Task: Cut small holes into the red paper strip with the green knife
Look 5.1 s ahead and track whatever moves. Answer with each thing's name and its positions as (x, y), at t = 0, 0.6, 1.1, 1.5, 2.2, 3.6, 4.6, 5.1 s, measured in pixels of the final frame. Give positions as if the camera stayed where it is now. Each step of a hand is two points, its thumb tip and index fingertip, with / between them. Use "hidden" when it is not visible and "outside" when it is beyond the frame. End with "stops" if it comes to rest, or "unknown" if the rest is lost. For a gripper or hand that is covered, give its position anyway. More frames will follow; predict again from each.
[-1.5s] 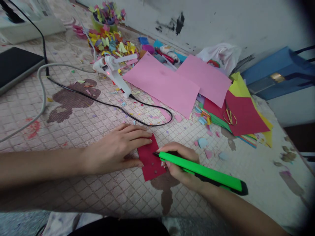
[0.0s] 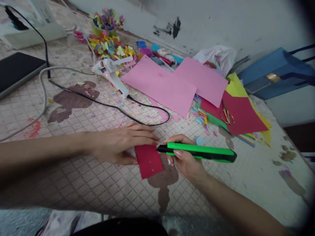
green utility knife: (198, 152) (204, 167) (197, 176) (195, 175) (193, 175) (194, 180) (194, 178) (198, 179)
red paper strip: (148, 157) (146, 157) (143, 157) stops
left hand: (139, 161)/(158, 147) (144, 174)/(147, 145) (139, 167)/(147, 147) (138, 161)/(147, 147) (138, 161)/(147, 148) (139, 167)/(147, 149) stops
right hand: (174, 150)/(168, 144) (168, 157)/(163, 151) (161, 161)/(153, 156) stops

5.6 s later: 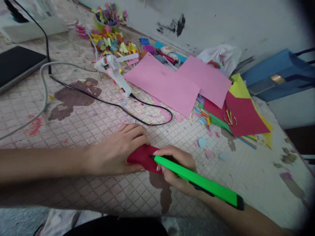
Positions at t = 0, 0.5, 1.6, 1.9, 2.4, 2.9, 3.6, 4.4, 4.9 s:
green utility knife: (198, 181) (198, 182) (200, 170) (197, 175) (196, 179) (197, 172) (200, 176) (197, 184) (201, 181)

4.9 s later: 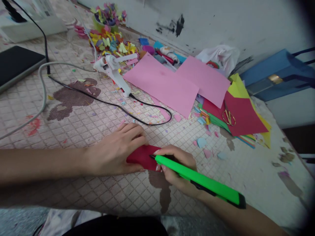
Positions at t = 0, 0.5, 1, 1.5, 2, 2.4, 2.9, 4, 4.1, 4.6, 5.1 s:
green utility knife: (199, 180) (196, 181) (199, 164) (204, 166) (195, 174) (193, 174) (206, 164) (195, 176) (195, 175) (194, 175) (195, 173)
red paper strip: (144, 157) (144, 157) (144, 158) (144, 156) (144, 156) (144, 157) (145, 156) (147, 150) (147, 151) (147, 151) (149, 150)
left hand: (142, 164)/(145, 149) (142, 164)/(145, 149) (140, 172)/(146, 149) (140, 165)/(149, 146) (140, 168)/(147, 146) (141, 168)/(147, 147) (140, 166)/(148, 147) (145, 142)/(149, 131) (146, 143)/(150, 134) (147, 148)/(154, 144) (146, 148)/(154, 136)
right hand: (163, 163)/(156, 156) (163, 162)/(154, 157) (163, 156)/(159, 150) (168, 156)/(164, 148) (163, 161)/(154, 155) (162, 161)/(153, 155) (172, 151)/(168, 143) (165, 149)/(165, 139) (165, 149)/(165, 139) (164, 147)/(164, 138) (167, 145)/(168, 135)

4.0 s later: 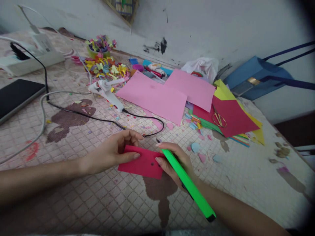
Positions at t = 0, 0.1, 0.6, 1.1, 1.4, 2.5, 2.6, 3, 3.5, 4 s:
green utility knife: (188, 182) (187, 182) (187, 181) (187, 179) (191, 164) (188, 174) (188, 174) (188, 173) (191, 167) (206, 167)
red paper strip: (141, 162) (141, 162) (142, 163) (144, 161) (151, 150) (147, 158) (147, 158) (146, 158) (146, 164) (144, 166)
left hand: (139, 154)/(142, 142) (140, 155)/(143, 146) (141, 159)/(148, 155) (141, 160)/(147, 147) (137, 190)/(140, 187) (133, 138)/(136, 134) (136, 153)/(139, 139) (138, 166)/(145, 146) (136, 171)/(145, 154) (137, 175)/(144, 155)
right hand: (159, 158)/(157, 149) (159, 158)/(157, 149) (158, 157)/(156, 148) (161, 154)/(160, 144) (167, 145)/(168, 136) (162, 151)/(161, 142) (163, 151)/(161, 142) (163, 151)/(161, 142) (169, 145)/(170, 135) (183, 149)/(172, 136)

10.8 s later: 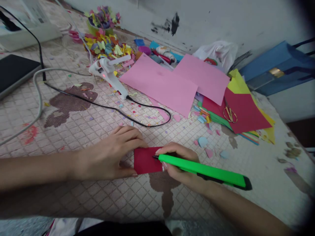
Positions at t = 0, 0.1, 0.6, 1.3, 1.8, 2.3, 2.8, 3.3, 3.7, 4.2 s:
green utility knife: (204, 171) (202, 171) (200, 174) (204, 175) (201, 177) (201, 178) (204, 173) (210, 172) (201, 174) (199, 179)
left hand: (137, 169)/(148, 150) (138, 169)/(148, 151) (138, 169)/(148, 151) (138, 169)/(148, 151) (138, 168)/(148, 150) (137, 169)/(148, 151) (138, 169)/(147, 151) (137, 149)/(146, 143) (138, 173)/(149, 149) (138, 171)/(149, 150)
right hand: (164, 161)/(157, 156) (164, 162)/(156, 157) (162, 161)/(154, 158) (163, 162)/(156, 159) (163, 161)/(155, 159) (163, 163)/(154, 159) (164, 159)/(158, 156) (169, 157)/(164, 150) (161, 160)/(154, 158) (160, 162)/(152, 160)

